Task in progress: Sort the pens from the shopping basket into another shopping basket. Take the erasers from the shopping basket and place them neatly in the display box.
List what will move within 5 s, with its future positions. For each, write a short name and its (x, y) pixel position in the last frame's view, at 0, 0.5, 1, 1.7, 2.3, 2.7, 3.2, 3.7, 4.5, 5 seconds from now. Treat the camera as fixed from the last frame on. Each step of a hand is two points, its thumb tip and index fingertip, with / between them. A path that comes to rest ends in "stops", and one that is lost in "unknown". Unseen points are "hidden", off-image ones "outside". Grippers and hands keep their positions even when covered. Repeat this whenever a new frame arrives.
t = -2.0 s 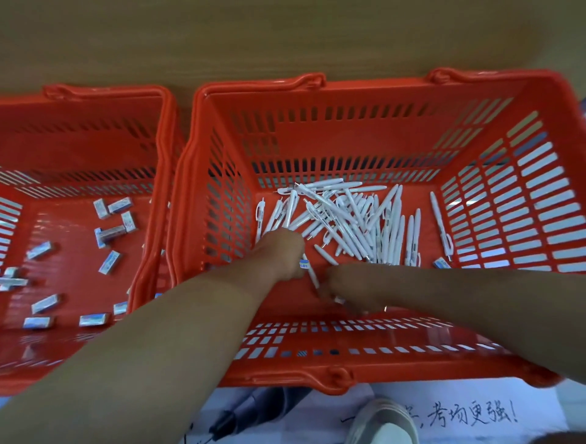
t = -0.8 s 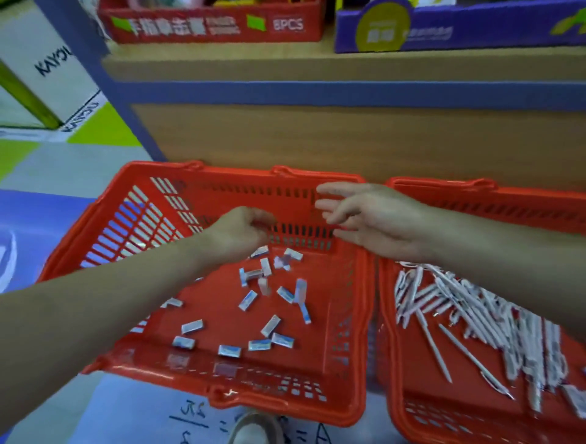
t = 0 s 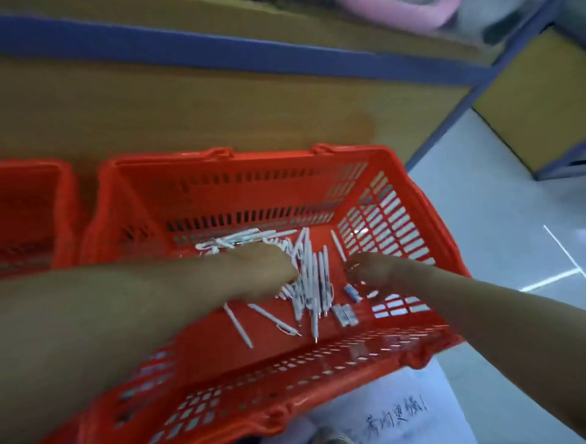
small bunch of erasers: (352, 300) (352, 300) (343, 298) (289, 223) outside outside hidden hidden hidden hidden
blue-white Pilot eraser: (340, 316) hidden hidden (245, 248) outside outside stops
handful of Pilot erasers: hidden hidden hidden hidden hidden hidden (54, 340) (42, 340) outside outside
left hand: (274, 278)/(283, 280) (338, 319)/(345, 313) (292, 301)/(309, 287) (249, 238)/(255, 240) outside outside outside outside outside outside
right hand: (348, 279)/(344, 276) (343, 302)/(339, 296) (343, 306)/(340, 296) (287, 222)/(283, 215) outside outside (50, 359)/(75, 326) (36, 350)/(42, 342) outside outside

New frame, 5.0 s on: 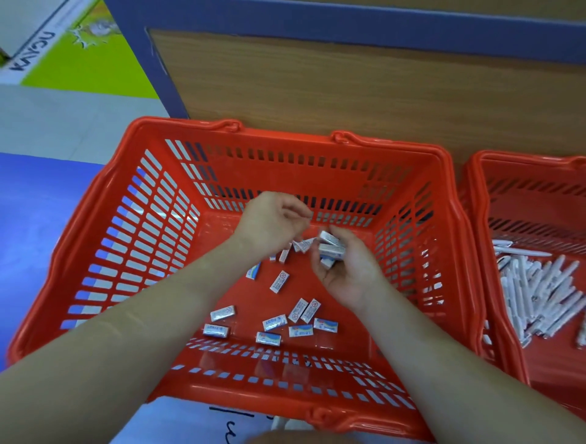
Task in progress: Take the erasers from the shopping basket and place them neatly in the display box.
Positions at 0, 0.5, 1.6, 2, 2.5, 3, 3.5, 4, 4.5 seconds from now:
blue-white Pilot eraser: (279, 281) (292, 280) hidden hidden hidden hidden hidden hidden hidden
handful of Pilot erasers: (331, 247) (359, 244) hidden hidden hidden hidden hidden hidden hidden
left hand: (302, 221)/(311, 218) (296, 282)/(279, 282) unknown
right hand: (322, 226)/(317, 233) (347, 228)/(353, 227) unknown

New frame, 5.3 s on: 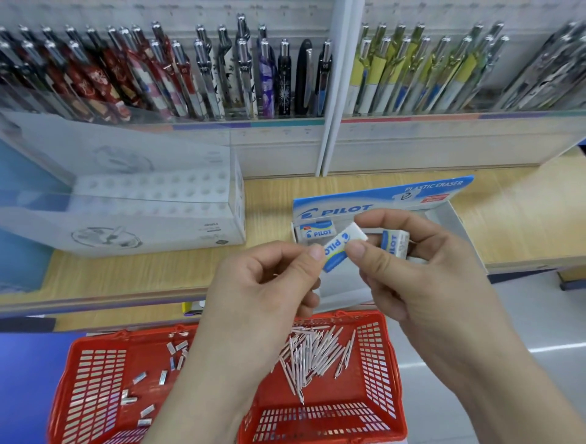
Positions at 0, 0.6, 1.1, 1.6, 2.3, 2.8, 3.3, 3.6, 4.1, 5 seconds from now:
blue-white Pilot eraser: (341, 246) (331, 255) (318, 245) (316, 245) (317, 241) stops
blue-white Pilot eraser: (395, 244) (378, 253) (353, 241) (355, 243) (354, 255) (336, 262) (327, 265) (323, 259) (320, 251) (320, 251)
blue-white Pilot eraser: hidden hidden hidden hidden hidden (406, 267) (398, 256) (393, 249) (385, 239) (349, 266)
left hand: (328, 250)/(339, 257) (341, 272)/(325, 245) (303, 253)/(304, 235) (306, 252)/(305, 234) (384, 283)/(366, 244) (337, 264)/(338, 249) (314, 264)/(314, 231) (318, 260)/(319, 239) (325, 242)/(320, 224) (368, 271)/(366, 220)
right hand: (348, 257)/(347, 229) (332, 275)/(327, 255) (321, 248)/(324, 218) (319, 246)/(324, 231) (367, 229)/(338, 233) (336, 278)/(337, 254) (321, 265)/(329, 240) (318, 259)/(329, 236) (380, 230)/(376, 197) (340, 262)/(335, 245)

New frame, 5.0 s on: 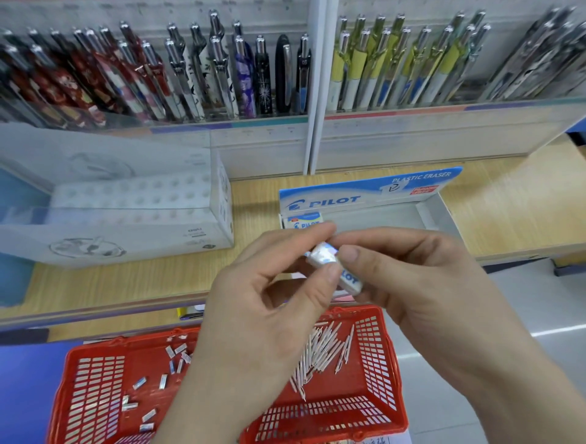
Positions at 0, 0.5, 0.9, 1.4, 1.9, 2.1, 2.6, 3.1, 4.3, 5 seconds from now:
blue-white Pilot eraser: (335, 267) (325, 271) (318, 270) (315, 261) stops
handful of Pilot erasers: hidden hidden hidden hidden hidden hidden (168, 372) (168, 372) outside outside
left hand: (354, 272)/(351, 219) (294, 256)/(302, 235) (311, 264)/(308, 233) (309, 253)/(300, 213) (144, 405)/(170, 390) outside outside (176, 380)/(171, 362) outside/(52, 442) outside
right hand: (326, 264)/(321, 246) (334, 279)/(327, 264) (322, 276)/(318, 241) (324, 234)/(307, 229) (229, 353)/(210, 364) (157, 426)/(135, 437) (154, 439)/(149, 427) (188, 370)/(182, 351) outside outside

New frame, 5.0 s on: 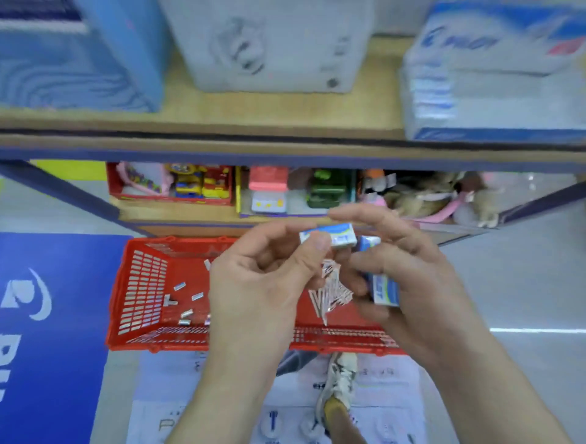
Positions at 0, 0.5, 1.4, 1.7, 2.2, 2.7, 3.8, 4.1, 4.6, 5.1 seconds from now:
Pilot eraser display box: (494, 82) (494, 82) (494, 82) (494, 82) (494, 82) (494, 82) (496, 90) (498, 82) (557, 22) (557, 22)
blue-white Pilot eraser: (328, 237) (545, 154) (457, 116) (444, 122) stops
blue-white Pilot eraser: hidden hidden hidden hidden hidden (534, 41) (461, 68) (465, 65) stops
blue-white Pilot eraser: hidden hidden hidden hidden hidden hidden hidden (552, 34) (543, 28) (527, 42)
blue-white Pilot eraser: hidden hidden hidden hidden hidden hidden hidden (582, 8) outside outside
handful of Pilot erasers: (379, 273) outside (497, 93) (494, 92) (537, 93) outside (492, 81) hidden hidden hidden
left hand: (330, 239)/(329, 227) (515, 141)/(530, 134) (468, 111)/(449, 96) (424, 106)/(443, 92) (505, 96)/(544, 28) (558, 57)/(511, 50) (419, 85)/(429, 63) (433, 72)/(438, 45) (568, 47)/outside (521, 51)/(554, 15)
right hand: (351, 272)/(324, 228) (541, 168)/(536, 145) (466, 106)/(459, 98) (461, 111)/(460, 103) outside/(482, 60) (553, 24)/(521, 45) (473, 79)/(472, 72) (537, 24)/outside (558, 16)/(519, 1) (537, 47)/(534, 27)

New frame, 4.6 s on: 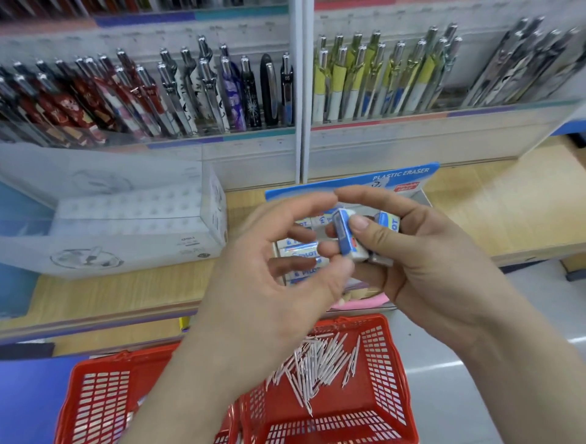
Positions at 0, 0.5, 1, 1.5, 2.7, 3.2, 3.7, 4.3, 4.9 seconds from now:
Pilot eraser display box: (357, 224) (357, 224) (359, 232) (360, 228) (359, 226) (357, 227) (361, 230) (308, 286) hidden
blue-white Pilot eraser: (346, 233) (346, 233) (337, 232) (334, 228) (334, 226) (334, 226) (334, 226) (334, 226) hidden
blue-white Pilot eraser: (385, 231) (396, 232) hidden hidden (347, 239) (340, 240) (338, 242) (338, 242) hidden
left hand: (357, 268)/(356, 203) (337, 248)/(352, 222) (304, 241)/(303, 230) (309, 238)/(302, 212) (327, 252)/(330, 229) (297, 252)/(288, 212) (294, 254)/(293, 223) outside outside
right hand: (352, 227)/(328, 200) (350, 244)/(347, 221) (336, 240)/(340, 220) (335, 231)/(345, 217) (355, 252)/(348, 232) (340, 245)/(331, 211) (348, 236)/(338, 212) (133, 421)/(121, 419) (177, 427)/(170, 414)

